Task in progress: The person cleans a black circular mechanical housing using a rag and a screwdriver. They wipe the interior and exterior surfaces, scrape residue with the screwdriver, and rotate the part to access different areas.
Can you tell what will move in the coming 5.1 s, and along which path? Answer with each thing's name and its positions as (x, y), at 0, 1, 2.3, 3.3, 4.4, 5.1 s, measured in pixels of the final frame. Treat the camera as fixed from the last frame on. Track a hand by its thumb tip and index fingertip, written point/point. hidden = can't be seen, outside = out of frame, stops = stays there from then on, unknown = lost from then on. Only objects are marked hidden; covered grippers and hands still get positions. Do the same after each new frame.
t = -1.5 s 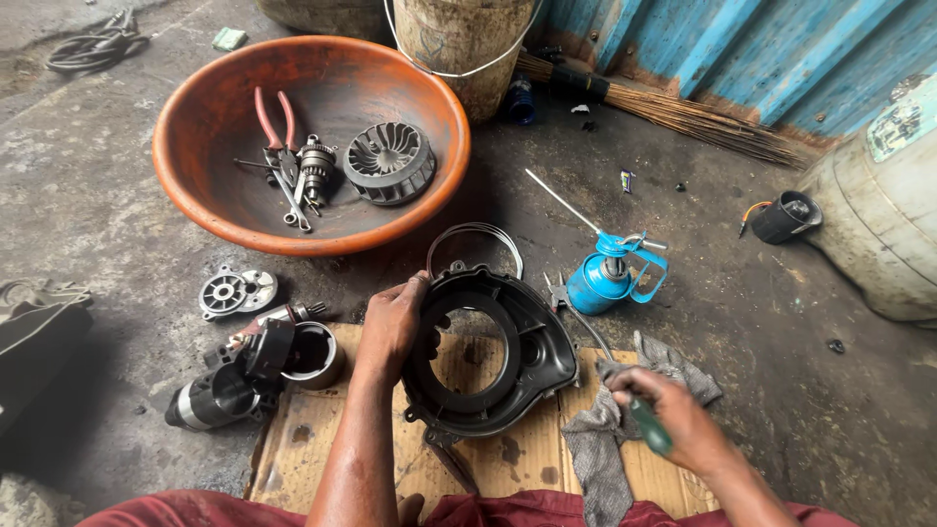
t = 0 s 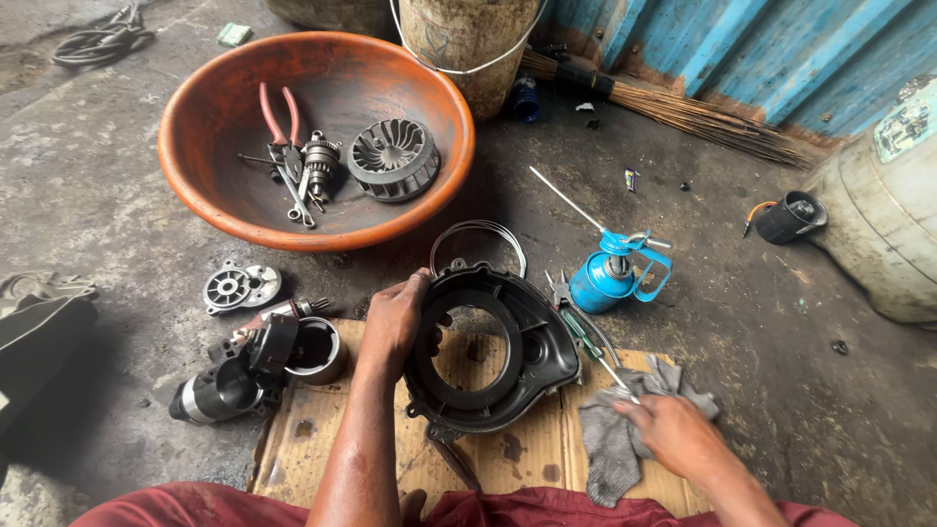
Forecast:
black circular housing: (488, 351) (525, 420) (521, 432) (490, 354) (497, 264) (498, 281)
green-handled screwdriver: (599, 357) (742, 303) (550, 319) (718, 384) (613, 409) (692, 354)
grey rag: (622, 432) (622, 432) (622, 432) (622, 432) (591, 417) (594, 343)
left hand: (423, 268)/(440, 290) (479, 322)/(504, 351) (487, 335)/(503, 358) (448, 269)/(457, 279) (519, 302)/(491, 232) (579, 370)/(562, 321)
right hand: (618, 406)/(638, 423) (706, 332)/(694, 342) (526, 337)/(537, 323) (679, 379)/(675, 372) (588, 402)/(594, 404) (612, 347)/(609, 331)

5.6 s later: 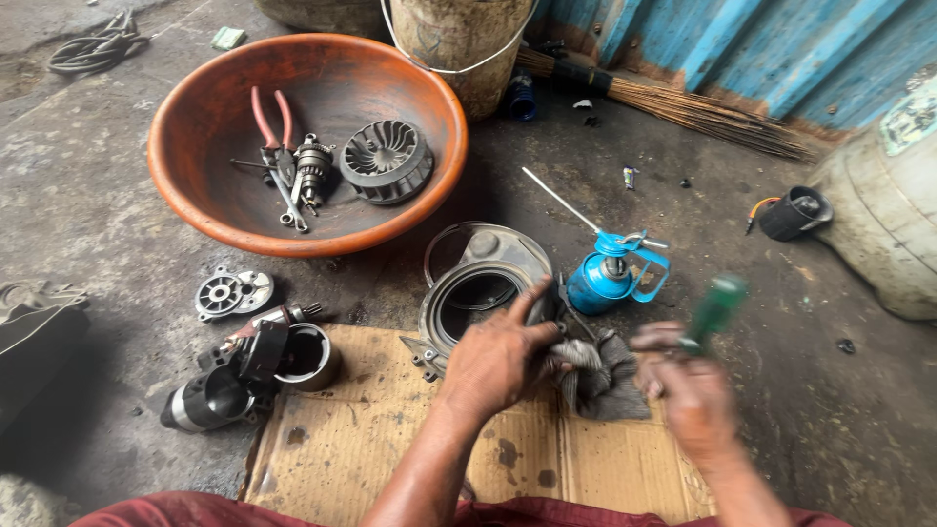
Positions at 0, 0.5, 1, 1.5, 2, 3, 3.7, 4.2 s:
black circular housing: (486, 293) (481, 312) (499, 369) (503, 371) (505, 363) (502, 369) (501, 368) (486, 335)
green-handled screwdriver: (700, 331) (686, 318) (621, 353) (636, 353) (609, 415) (605, 396) (601, 405) (691, 367)
grey rag: (597, 373) (546, 436) stops
left hand: (569, 371)/(563, 333) (442, 268)/(434, 238) (457, 290)/(470, 292) (460, 297)/(465, 290) (445, 288)/(459, 303) (449, 289)/(458, 301) (461, 291)/(470, 293) (426, 274)/(432, 263)
right hand: (636, 353)/(620, 340) (668, 352)/(674, 329) (584, 352)/(590, 350) (600, 342)/(599, 350) (569, 409)/(571, 401) (576, 398)/(570, 398) (555, 407)/(565, 414) (647, 375)/(649, 381)

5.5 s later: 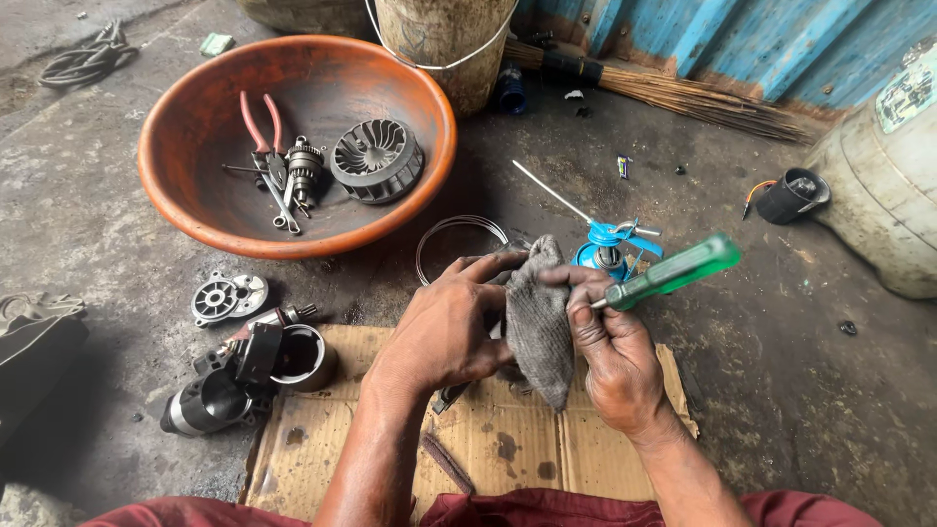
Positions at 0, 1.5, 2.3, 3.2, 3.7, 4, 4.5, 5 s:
black circular housing: (490, 315) (458, 334) (456, 333) (461, 334) (463, 337) (462, 338) (457, 340) (460, 331)
green-handled screwdriver: (644, 285) (554, 390) (550, 389) (686, 351) (562, 378) (541, 362) (520, 366) (484, 407)
grey rag: (540, 322) (553, 364) stops
left hand: (513, 350)/(524, 312) (398, 256)/(410, 277) (401, 257)/(412, 276) (405, 259)/(416, 269) (407, 260)/(416, 271) stops
right hand: (578, 307)/(560, 312) (519, 392)/(521, 387) (498, 386)/(507, 389) (639, 346)/(636, 351) (514, 387)/(522, 383) (500, 374)/(511, 386) (477, 379)/(487, 392) (444, 404)/(457, 402)

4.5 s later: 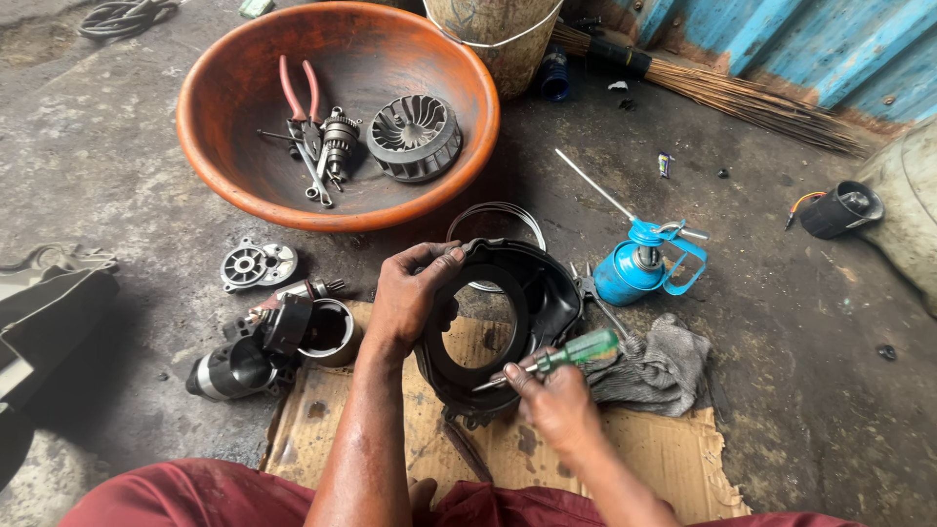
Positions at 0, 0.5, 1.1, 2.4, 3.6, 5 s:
black circular housing: (496, 328) (499, 319) (504, 322) (535, 339) (510, 234) (539, 266)
green-handled screwdriver: (553, 360) (519, 399) (599, 335) (718, 224) (777, 327) (580, 367)
grey rag: (656, 369) (656, 369) (656, 369) (600, 267) (643, 376) (643, 376)
left hand: (459, 255)/(463, 253) (455, 249)/(461, 251) (467, 258)/(468, 223) (563, 330)/(563, 278) (452, 283)/(445, 225) (484, 303)/(470, 252)
right hand: (509, 369)/(517, 383) (479, 391)/(492, 390) (568, 332)/(568, 343) (650, 241)/(644, 243) (736, 325)/(705, 329) (551, 364)/(549, 366)

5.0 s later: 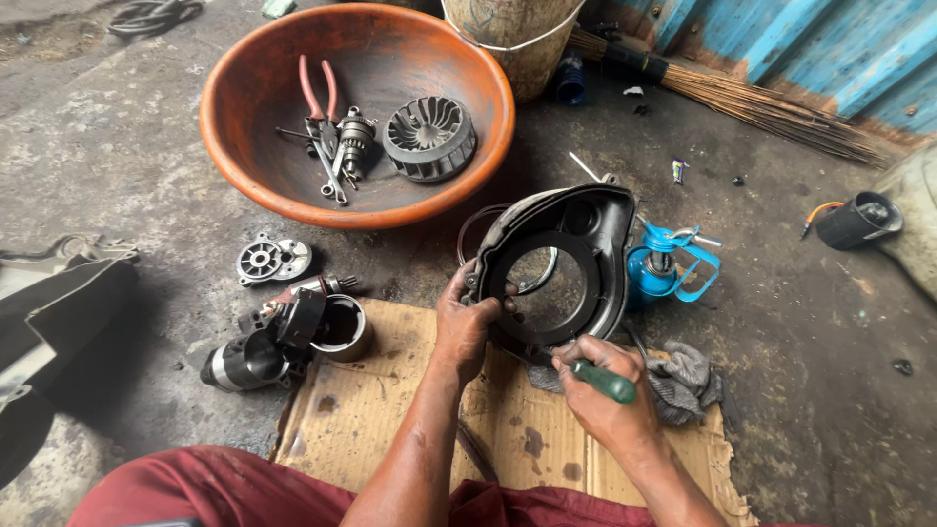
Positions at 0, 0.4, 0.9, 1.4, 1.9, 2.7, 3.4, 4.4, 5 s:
black circular housing: (553, 272) (545, 271) (580, 275) (541, 270) (509, 304) (509, 304) (555, 220) (524, 289) (518, 294)
green-handled screwdriver: (591, 375) (609, 381) (577, 398) (719, 374) (737, 348) (809, 338) (780, 380) (775, 412) (775, 412)
grey rag: (674, 384) (674, 384) (674, 384) (674, 384) (674, 384) (625, 446) (613, 438) (663, 440) (655, 438)
left hand: (497, 307)/(485, 256) (494, 305)/(480, 258) (523, 301)/(512, 248) (491, 295)/(475, 246) (450, 308)/(413, 275) (675, 398)/(643, 395) (559, 301)/(543, 252) (513, 301)/(482, 248) (425, 241)/(465, 253)
right hand: (562, 371)/(561, 372) (556, 370)/(560, 372) (562, 380)/(548, 376) (634, 364)/(643, 361) (674, 376)/(681, 371) (720, 370)/(721, 359) (677, 378)/(699, 343) (666, 383)/(670, 382) (664, 389)/(669, 384)

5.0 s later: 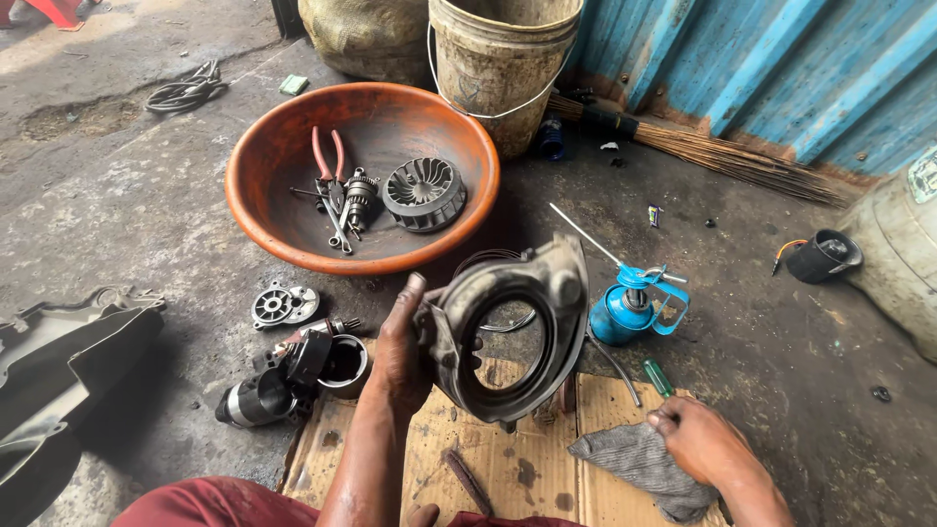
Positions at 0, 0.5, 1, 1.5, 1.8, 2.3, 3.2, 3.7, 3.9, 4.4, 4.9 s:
black circular housing: (507, 331) (511, 339) (472, 273) (542, 318) (551, 331) (550, 332) (561, 327) (553, 327) (556, 325) (550, 329) (547, 332)
grey rag: (644, 465) (653, 463) (702, 445) (602, 459) stops
small white scraper: hidden hidden hidden hidden hidden (596, 312) (601, 314) (585, 321) (599, 317) (580, 325) hidden
left hand: (421, 287)/(458, 296) (441, 289)/(473, 284) (385, 278)/(417, 254) (495, 301)/(509, 286) (506, 328)/(528, 307) (510, 328)/(520, 350) (525, 322)/(531, 348) (524, 320)/(529, 349) (527, 321)/(532, 347) stops
right hand: (650, 417)/(657, 414) (506, 484)/(518, 469) (711, 429)/(720, 405) (706, 416)/(723, 420) (700, 417)/(709, 421) (591, 308)/(597, 302) (597, 311)/(599, 307) (579, 313)/(585, 309) (594, 315)/(598, 312) (575, 315)/(580, 310) (560, 315)/(552, 310)

